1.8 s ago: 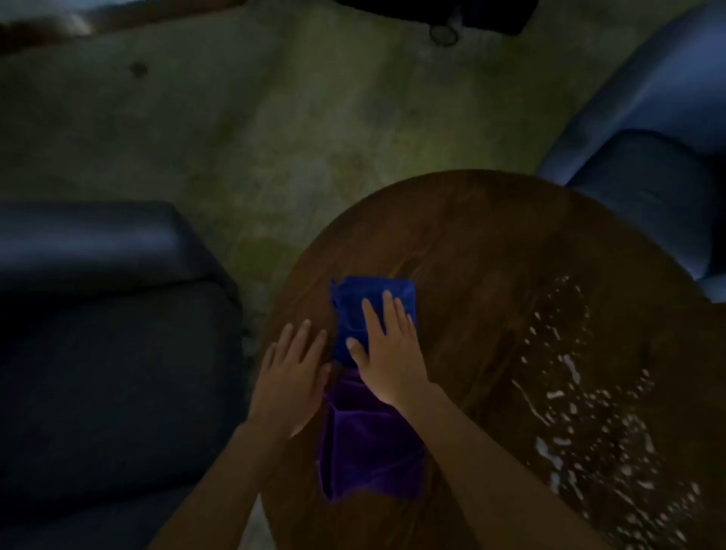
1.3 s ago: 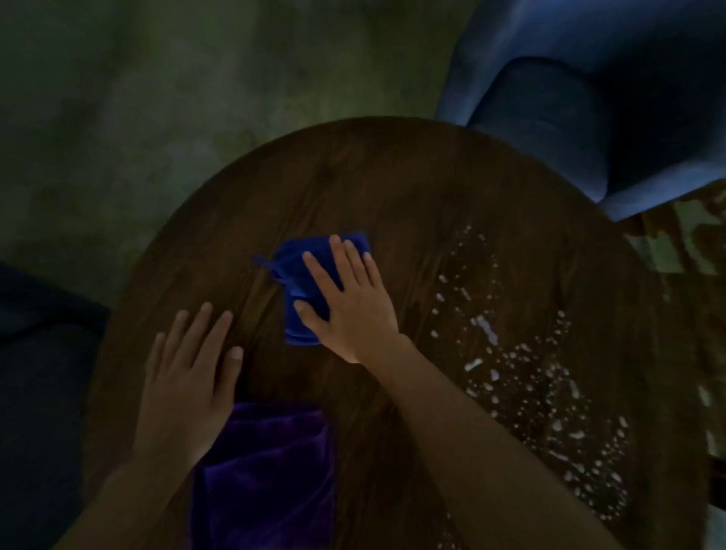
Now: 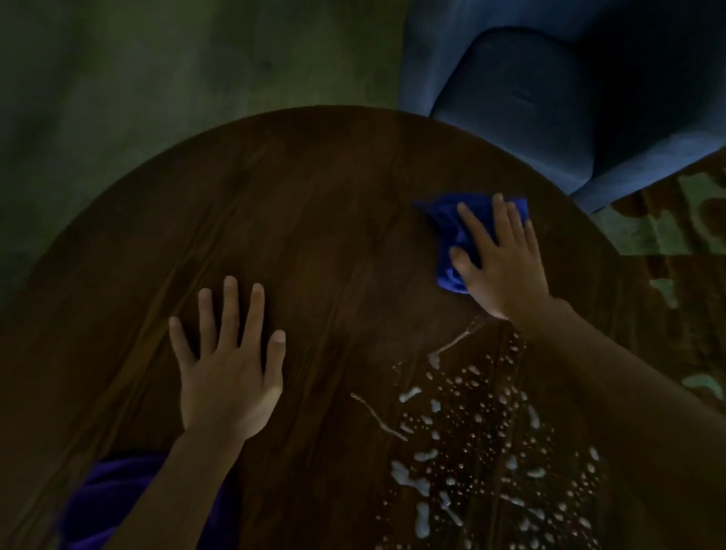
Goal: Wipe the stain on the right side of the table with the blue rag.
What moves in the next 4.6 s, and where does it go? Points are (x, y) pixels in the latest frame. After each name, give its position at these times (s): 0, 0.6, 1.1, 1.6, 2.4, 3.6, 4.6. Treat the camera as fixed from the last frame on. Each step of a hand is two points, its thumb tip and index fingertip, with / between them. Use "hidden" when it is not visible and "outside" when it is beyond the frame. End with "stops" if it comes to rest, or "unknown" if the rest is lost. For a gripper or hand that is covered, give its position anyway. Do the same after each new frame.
blue rag: (480, 240) (459, 266) (485, 253) (455, 349) (563, 349) (598, 510) outside
left hand: (277, 331)/(251, 285) (276, 330)/(255, 286) (275, 330)/(252, 288) (333, 384)/(309, 334) (332, 546)/(296, 469) outside outside
right hand: (451, 246)/(464, 204) (446, 272)/(439, 230) (471, 261)/(465, 221) (455, 372)/(436, 328) (549, 379)/(545, 342) (573, 547)/(581, 498) outside

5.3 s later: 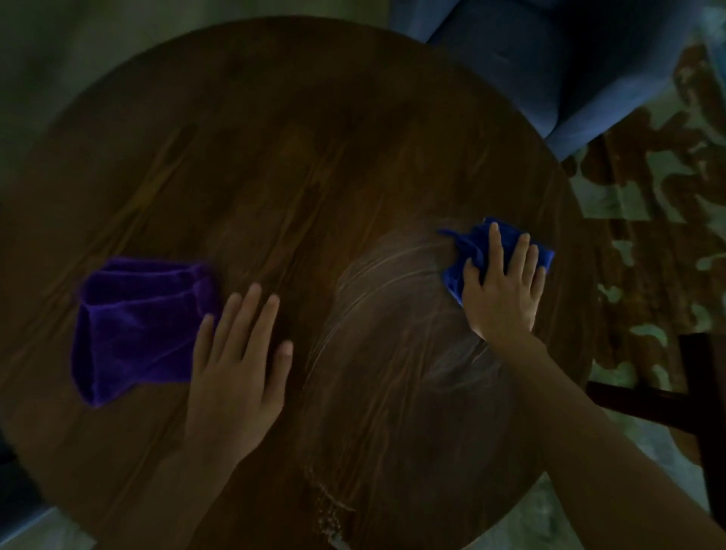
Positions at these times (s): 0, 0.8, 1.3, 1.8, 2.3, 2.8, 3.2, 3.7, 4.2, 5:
blue rag: (497, 261) (389, 308) (337, 428) (350, 395) (410, 407) (503, 383) (428, 275) (309, 379) (421, 226) (498, 214)
left hand: (285, 343)/(268, 296) (284, 297)/(275, 260) (279, 293)/(271, 260) (277, 287)/(271, 259) (283, 290)/(269, 259) (281, 290)/(268, 259) (266, 283)/(266, 257) (253, 282)/(255, 256) (246, 289)/(253, 257) (268, 275)/(252, 251)
right hand: (469, 262)/(496, 229) (376, 340)/(361, 296) (342, 477)/(299, 435) (363, 447)/(323, 398) (415, 450)/(381, 408) (474, 413)/(476, 361) (405, 295)/(405, 256) (297, 418)/(279, 369) (392, 249)/(394, 211) (470, 221)/(476, 190)

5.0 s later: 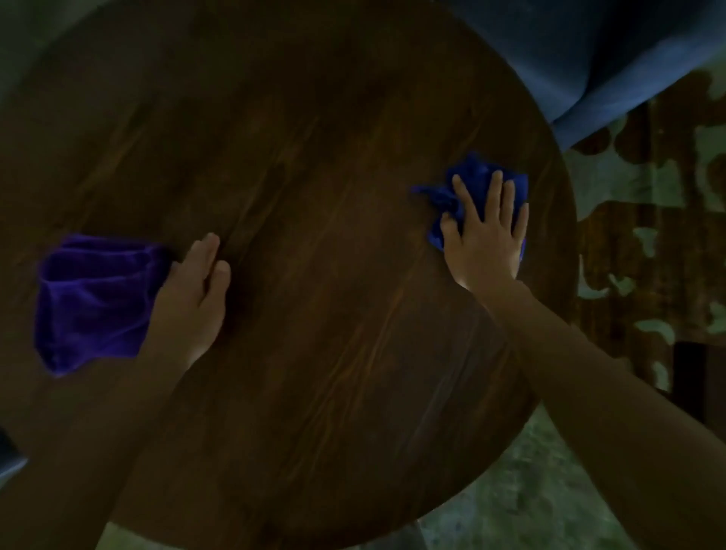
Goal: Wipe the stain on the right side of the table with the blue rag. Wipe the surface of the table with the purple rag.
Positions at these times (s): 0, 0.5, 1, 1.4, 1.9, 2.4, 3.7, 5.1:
blue rag: (479, 208) (389, 187) (125, 171) (95, 174) stops
purple rag: (100, 301) (100, 301) (100, 301) (100, 301) (162, 308) (255, 114) (481, 169) (451, 335)
left hand: (222, 264)/(212, 236) (48, 238)/(45, 205) (32, 306)/(17, 275) (42, 308)/(23, 275) (109, 310)/(100, 276) (139, 304)/(114, 268) (249, 270)/(238, 227) (244, 270)/(232, 226)
right hand: (446, 214)/(460, 179) (352, 185)/(372, 151) (79, 183)/(90, 138) (40, 262)/(67, 207) (155, 339)/(137, 275) (226, 121)/(243, 79) (449, 167)/(471, 134) (421, 343)/(447, 306)

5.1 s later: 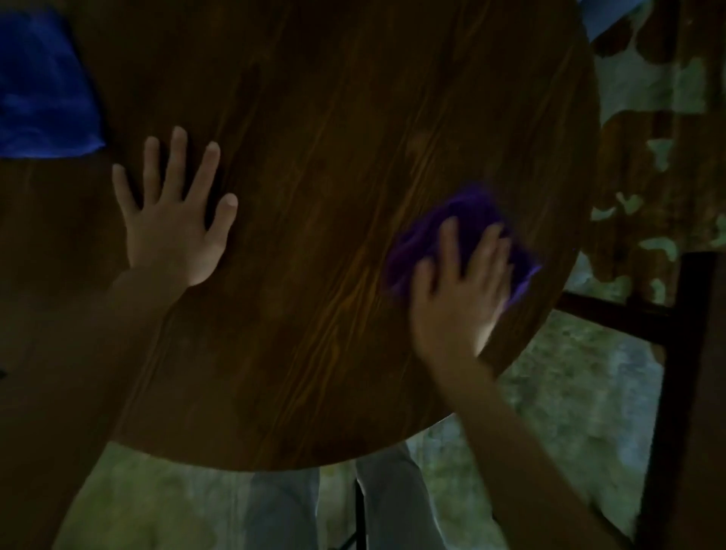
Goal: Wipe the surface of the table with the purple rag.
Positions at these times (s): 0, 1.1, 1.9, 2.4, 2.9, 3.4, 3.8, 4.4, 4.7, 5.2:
purple rag: (459, 249) (494, 191) (402, 272) (347, 321) (297, 220) (369, 3) (317, 273) (439, 323) (429, 202) (85, 231)
left hand: (227, 195)/(206, 144) (231, 191)/(209, 138) (228, 191)/(207, 140) (226, 191)/(205, 140) (211, 189)/(192, 140) (201, 186)/(188, 144) (181, 207)/(172, 169) (134, 308)/(95, 267) (127, 311)/(91, 268) (95, 339)/(77, 294)
right hand: (427, 261)/(454, 220) (459, 188)/(488, 150) unknown

